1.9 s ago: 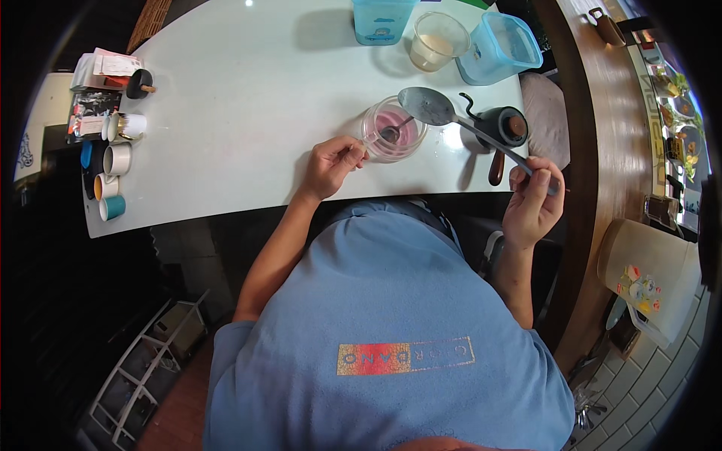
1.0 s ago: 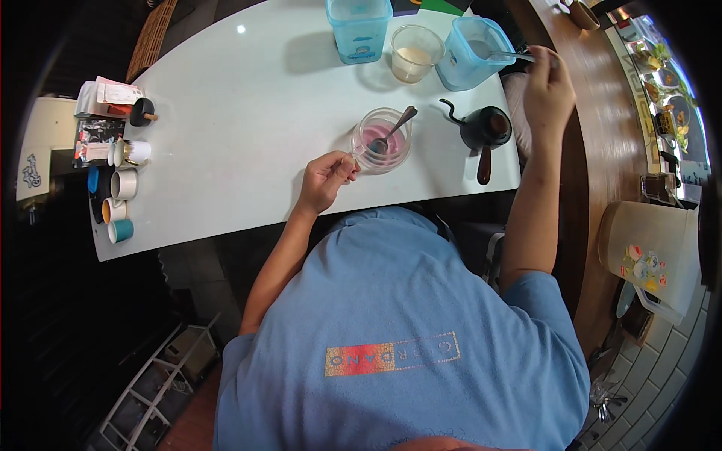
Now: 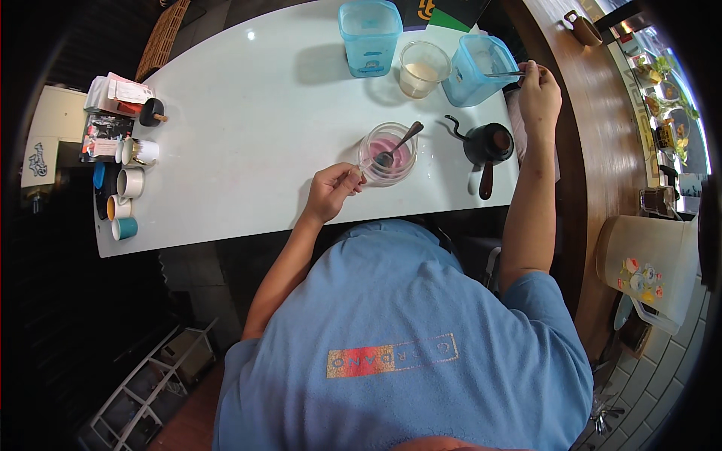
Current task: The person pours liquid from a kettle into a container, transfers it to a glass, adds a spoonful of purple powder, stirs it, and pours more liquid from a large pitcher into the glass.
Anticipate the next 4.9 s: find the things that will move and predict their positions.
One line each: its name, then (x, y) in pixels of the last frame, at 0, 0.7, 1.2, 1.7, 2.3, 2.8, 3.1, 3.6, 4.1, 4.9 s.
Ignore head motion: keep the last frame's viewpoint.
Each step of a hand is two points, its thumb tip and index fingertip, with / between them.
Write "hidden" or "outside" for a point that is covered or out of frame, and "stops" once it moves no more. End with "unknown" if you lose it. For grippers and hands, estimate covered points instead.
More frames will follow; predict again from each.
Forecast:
large metal serving spoon: (501, 74) (498, 73) (493, 70) (512, 72) (521, 74) (521, 75) (531, 77) (492, 136) (493, 131) (494, 71)
right hand: (530, 62)/(524, 66) (524, 59)/(521, 62) (512, 55)/(509, 59) (555, 74)/(544, 75) (569, 89)/(556, 85) (568, 88)/(554, 83) (580, 99)/(565, 93) (558, 171)/(544, 160) (548, 188)/(540, 175) (509, 56)/(507, 59)

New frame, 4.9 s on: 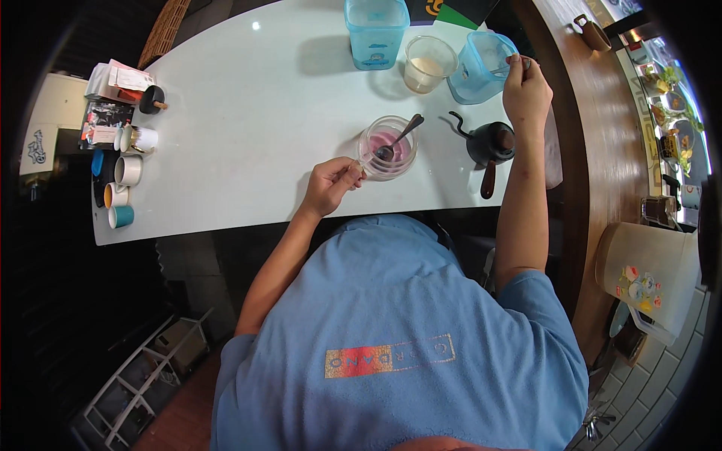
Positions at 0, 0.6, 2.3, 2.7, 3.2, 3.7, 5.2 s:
large metal serving spoon: (500, 69) (506, 73) (516, 76) (507, 76) stops
left hand: (356, 165)/(362, 172) (355, 165)/(361, 174) (355, 166)/(362, 170) (350, 162)/(351, 155) (262, 363)/(273, 350) outside (330, 191)/(326, 189)
right hand: (516, 55)/(513, 58) (530, 61)/(523, 63) (558, 75)/(552, 77) (517, 63)/(519, 71) (516, 161)/(523, 167) (495, 164)/(479, 168) (492, 187)/(477, 186)

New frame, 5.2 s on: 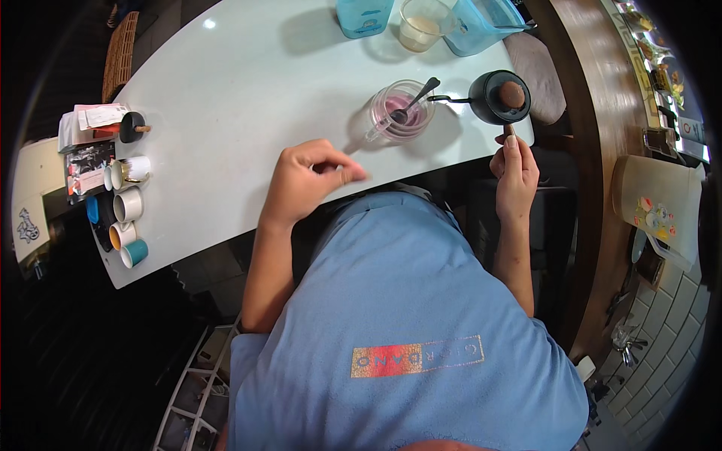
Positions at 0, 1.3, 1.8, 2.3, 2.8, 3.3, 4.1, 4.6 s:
black gooseneck kettle: (499, 97) (501, 90) (506, 89) (494, 88) (498, 88) (510, 85) (499, 89) (494, 93)
left hand: (360, 168)/(354, 167) (378, 130)/(381, 140) stops
right hand: (512, 136)/(495, 136) (515, 128)/(498, 128) (519, 128)/(502, 126) (508, 127)/(491, 127) (513, 127)/(496, 127) (524, 124)/(507, 123) (514, 126)/(498, 126) (508, 131)/(492, 131)

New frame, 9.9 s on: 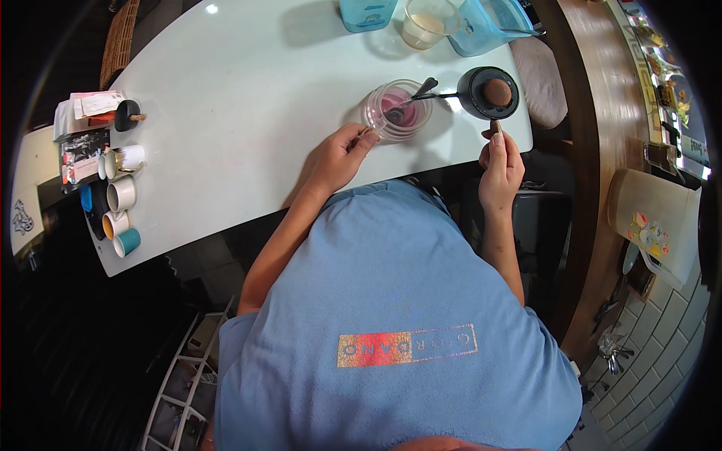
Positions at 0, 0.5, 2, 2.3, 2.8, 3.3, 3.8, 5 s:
black gooseneck kettle: (487, 92) (500, 104) stops
right hand: (498, 133)/(484, 129) (508, 143)/(494, 139) (506, 121)/(488, 120) (503, 122)/(532, 129) (417, 85)/(423, 79) (417, 95)/(419, 89) (422, 101)/(418, 95) (425, 98)/(417, 87)

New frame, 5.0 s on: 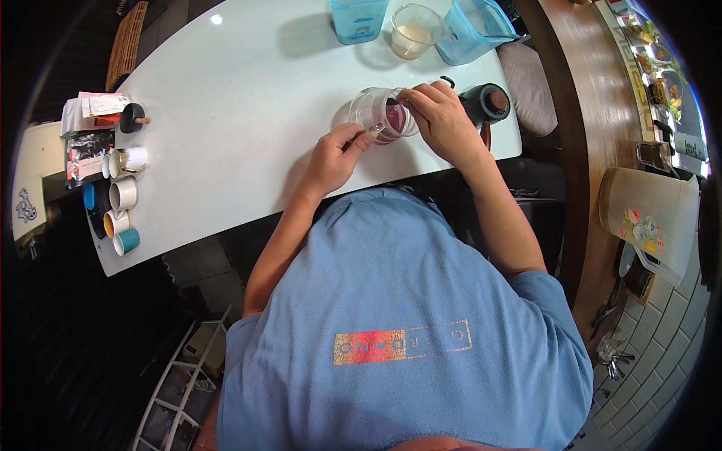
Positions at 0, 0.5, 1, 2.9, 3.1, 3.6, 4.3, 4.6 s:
small metal spoon: (397, 103) (395, 110) (388, 106) (379, 104) (374, 97) (378, 105) stops
clear glass mug: (381, 115) (367, 108) (362, 110) (356, 106) stops
left hand: (370, 131)/(369, 135) (356, 125)/(351, 137) (348, 127)/(349, 137) stops
right hand: (412, 105)/(404, 95) (413, 99)/(408, 96) (400, 103)/(397, 95) (390, 95)/(390, 87) (385, 98)/(379, 87) (395, 86)/(393, 85) (386, 92)/(383, 85) (393, 88)/(393, 86)

